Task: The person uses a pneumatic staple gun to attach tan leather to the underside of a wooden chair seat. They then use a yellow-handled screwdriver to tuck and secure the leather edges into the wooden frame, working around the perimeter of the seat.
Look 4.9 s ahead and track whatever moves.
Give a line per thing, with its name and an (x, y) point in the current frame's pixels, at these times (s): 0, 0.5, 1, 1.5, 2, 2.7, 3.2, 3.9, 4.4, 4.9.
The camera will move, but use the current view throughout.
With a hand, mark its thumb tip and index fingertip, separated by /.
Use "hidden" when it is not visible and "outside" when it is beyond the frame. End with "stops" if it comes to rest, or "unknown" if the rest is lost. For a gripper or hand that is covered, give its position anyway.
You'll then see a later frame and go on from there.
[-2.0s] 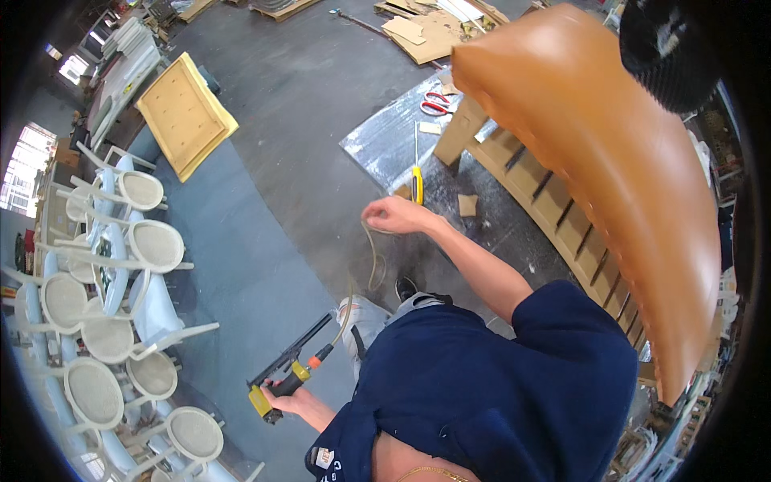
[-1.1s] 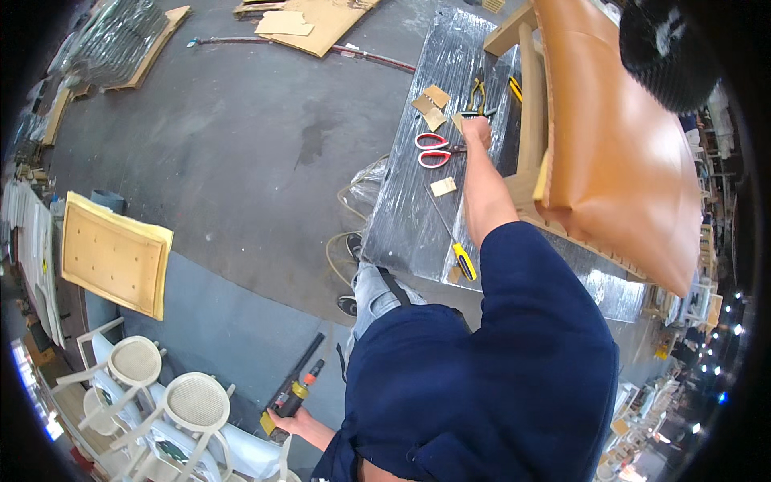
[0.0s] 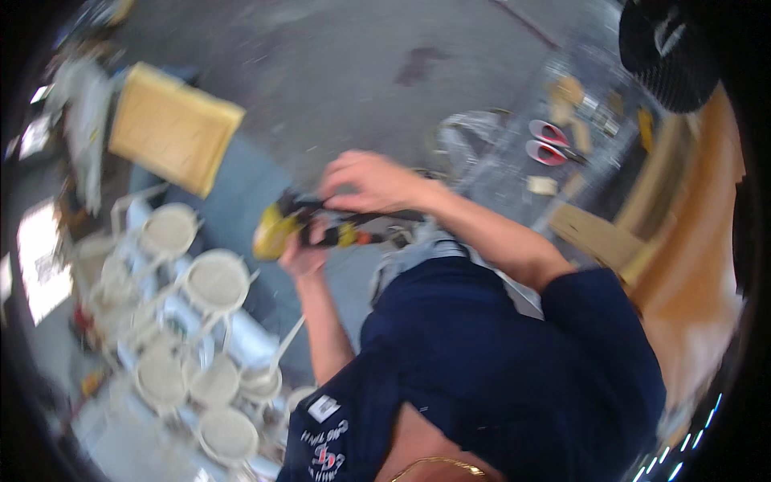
yellow and black pneumatic staple gun: (296, 227) (309, 233) (311, 244) (308, 267) (349, 361) (548, 394) (617, 399) (652, 392) stops
left hand: (288, 239)/(300, 208) (293, 245)/(302, 209) (297, 249)/(304, 222) (309, 283)/(307, 244) (347, 359)/(352, 331) (543, 388)/(557, 379) (609, 402)/(617, 394) (668, 369)/(666, 365) (667, 366)/(663, 361) (661, 372)/(663, 364)
right hand: (335, 206)/(331, 196) (566, 90)/(567, 89) (607, 145)/(614, 151) (344, 232)/(340, 223) (375, 377)/(367, 366) (555, 407)/(566, 390) (607, 407)/(620, 408) (648, 392)/(655, 391) stops

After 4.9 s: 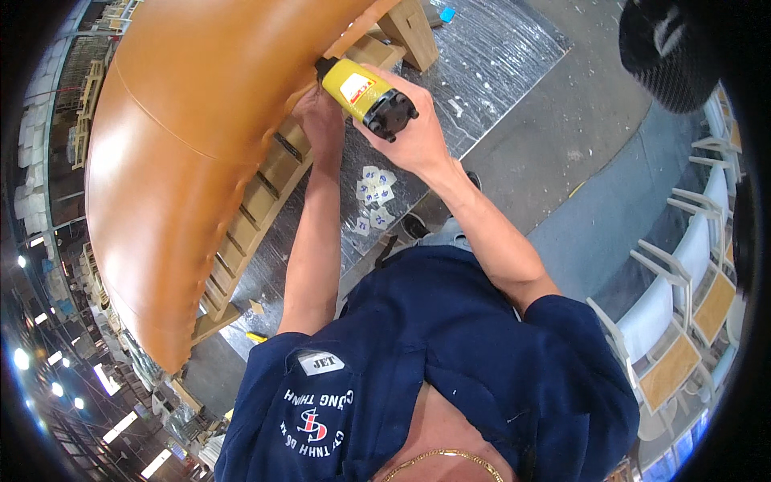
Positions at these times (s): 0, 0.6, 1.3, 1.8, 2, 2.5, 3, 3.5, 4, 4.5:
yellow and black pneumatic staple gun: (365, 95) (355, 107) (350, 118) (354, 115) (349, 122) (346, 126) (361, 127) (333, 139) (329, 147) (324, 152)
left hand: (343, 75)/(341, 71) (312, 85)/(330, 88) (322, 87)/(334, 89) (327, 92)/(335, 89) (319, 82)/(332, 77) (318, 87)/(328, 77) (286, 113)/(316, 105) (290, 107)/(308, 106) (295, 116)/(318, 107) (303, 110)/(316, 98)
right hand: (354, 118)/(361, 69) (348, 134)/(348, 80) (345, 138)/(345, 88) (347, 135)/(349, 87) (343, 144)/(343, 95) (340, 147)/(340, 96) (352, 153)/(353, 101) (327, 159)/(325, 110) (322, 167)/(321, 117) (321, 175)/(316, 126)

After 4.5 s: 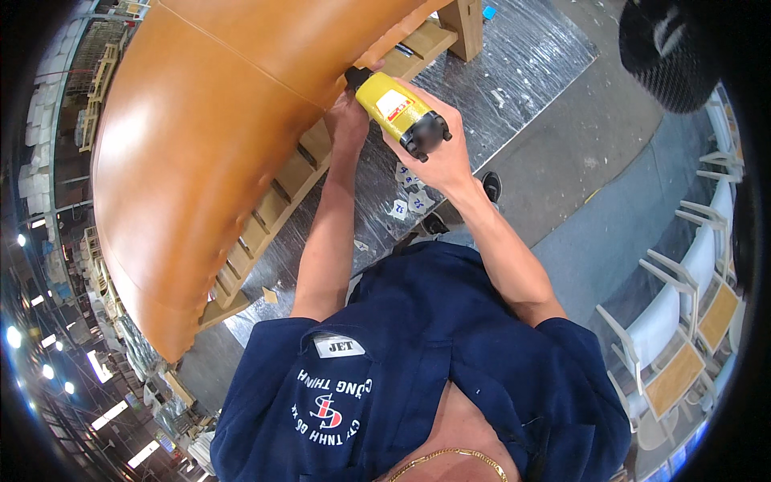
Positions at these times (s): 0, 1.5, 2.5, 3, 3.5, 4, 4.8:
yellow and black pneumatic staple gun: (395, 110) (372, 137) (358, 140) (351, 149) (355, 160) (329, 171) (321, 187)
left hand: (360, 76)/(373, 67) (322, 100)/(337, 100) (318, 109)/(333, 105) (317, 121)/(316, 102) (296, 133)/(313, 125) (294, 137)/(313, 139) (291, 149)/(302, 148)
right hand: (388, 135)/(391, 82) (365, 158)/(369, 101) (350, 163)/(357, 111) (348, 174)/(348, 120) (347, 182)/(348, 134) (326, 195)/(324, 144) (319, 206)/(315, 158)

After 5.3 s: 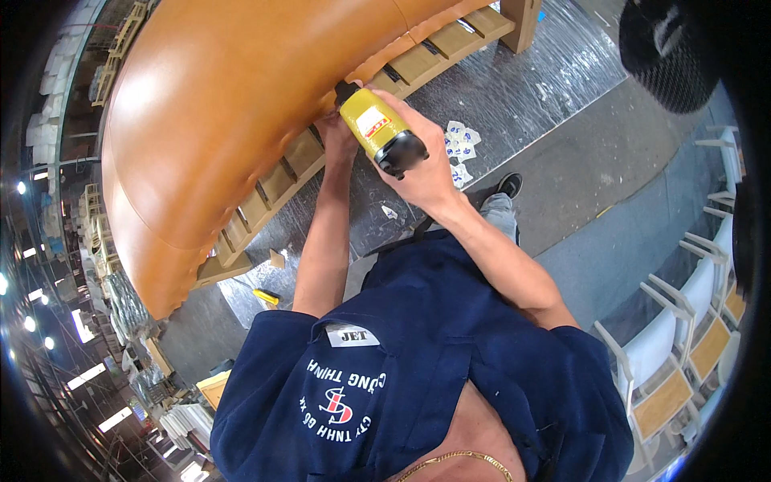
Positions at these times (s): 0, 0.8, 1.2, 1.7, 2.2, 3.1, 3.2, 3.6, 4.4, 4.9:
yellow and black pneumatic staple gun: (378, 127) (367, 141) (359, 141) (348, 148) (340, 155) (316, 187) (312, 183) (306, 193) (310, 200) (294, 203)
left hand: (343, 95)/(354, 86) (320, 110)/(335, 119) (322, 108)/(335, 106) (325, 113)/(334, 108) (314, 114)/(330, 120) (300, 138)/(302, 122) (302, 139)/(304, 125) (285, 145)/(302, 147) (266, 171)/(274, 162) (263, 171)/(270, 169)
right hand: (371, 144)/(375, 94) (355, 164)/(358, 114) (346, 163)/(352, 114) (336, 171)/(343, 123) (329, 179)/(332, 134) (310, 202)/(308, 159) (308, 205)/(305, 158) (302, 209)/(299, 165) (304, 222)/(301, 179) (286, 222)/(284, 182)

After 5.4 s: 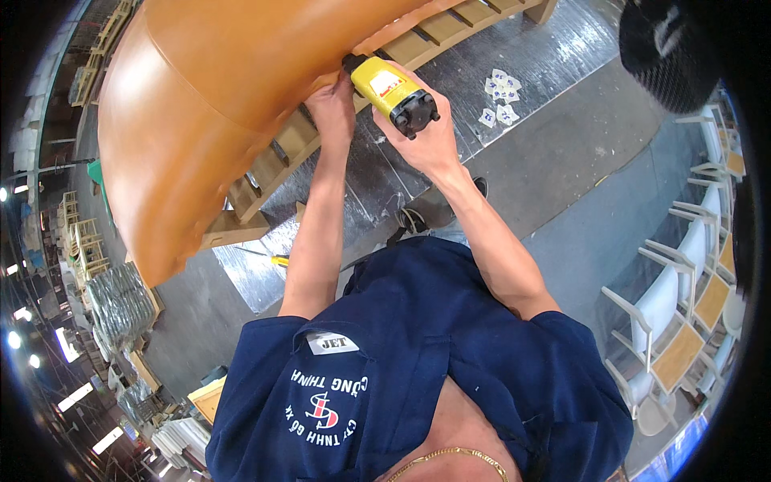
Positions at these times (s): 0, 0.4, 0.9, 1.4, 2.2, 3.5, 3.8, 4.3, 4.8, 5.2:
yellow and black pneumatic staple gun: (390, 93) (382, 102) (371, 104) (363, 119) (342, 134) (316, 162) (316, 167) (310, 172) (309, 171) (319, 164)
left hand: (346, 68)/(351, 68) (340, 72)/(350, 77) (345, 73)/(348, 71) (307, 89)/(323, 91) (309, 99)/(326, 100) (292, 125)/(305, 126) (287, 128)/(298, 120) (290, 134)/(299, 123) (289, 135)/(291, 126) (268, 153)/(269, 142)
right hand: (376, 115)/(384, 66) (369, 124)/(376, 73) (354, 125)/(363, 78) (350, 144)/(358, 94) (331, 154)/(334, 107) (306, 177)/(311, 131) (308, 185)/(308, 137) (304, 190)/(304, 138) (304, 191)/(300, 142) (310, 193)/(308, 145)

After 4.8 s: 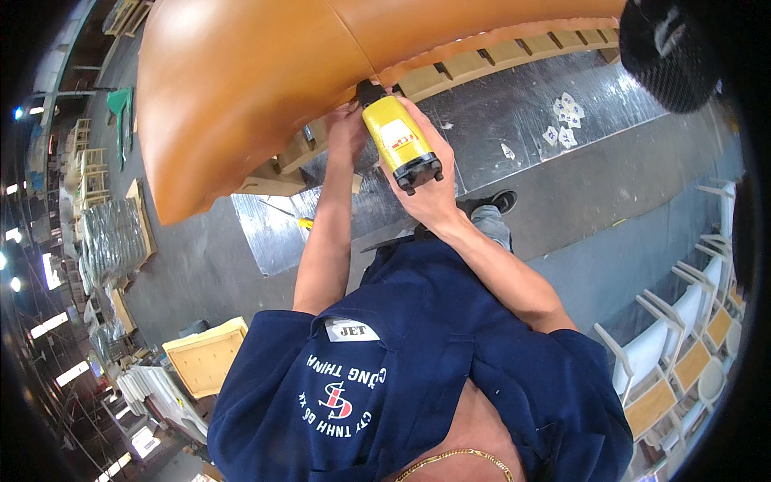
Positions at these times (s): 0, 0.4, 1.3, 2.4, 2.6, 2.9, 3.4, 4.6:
yellow and black pneumatic staple gun: (398, 135) (411, 130) (379, 144) (355, 156) (353, 152) (340, 168) (325, 172) (301, 181)
left hand: (367, 94)/(369, 85) (343, 105)/(345, 94) (343, 100)/(341, 92) (339, 104)/(345, 95) (337, 109)/(343, 104) (307, 115)/(318, 114) (311, 122)/(315, 117) (296, 137)/(300, 128)
right hand: (384, 155)/(398, 101) (391, 158)/(405, 107) (356, 164)/(374, 111) (336, 172)/(348, 127) (333, 177)/(348, 125) (326, 187)/(338, 139) (310, 188)/(320, 144) (291, 199)/(297, 157)

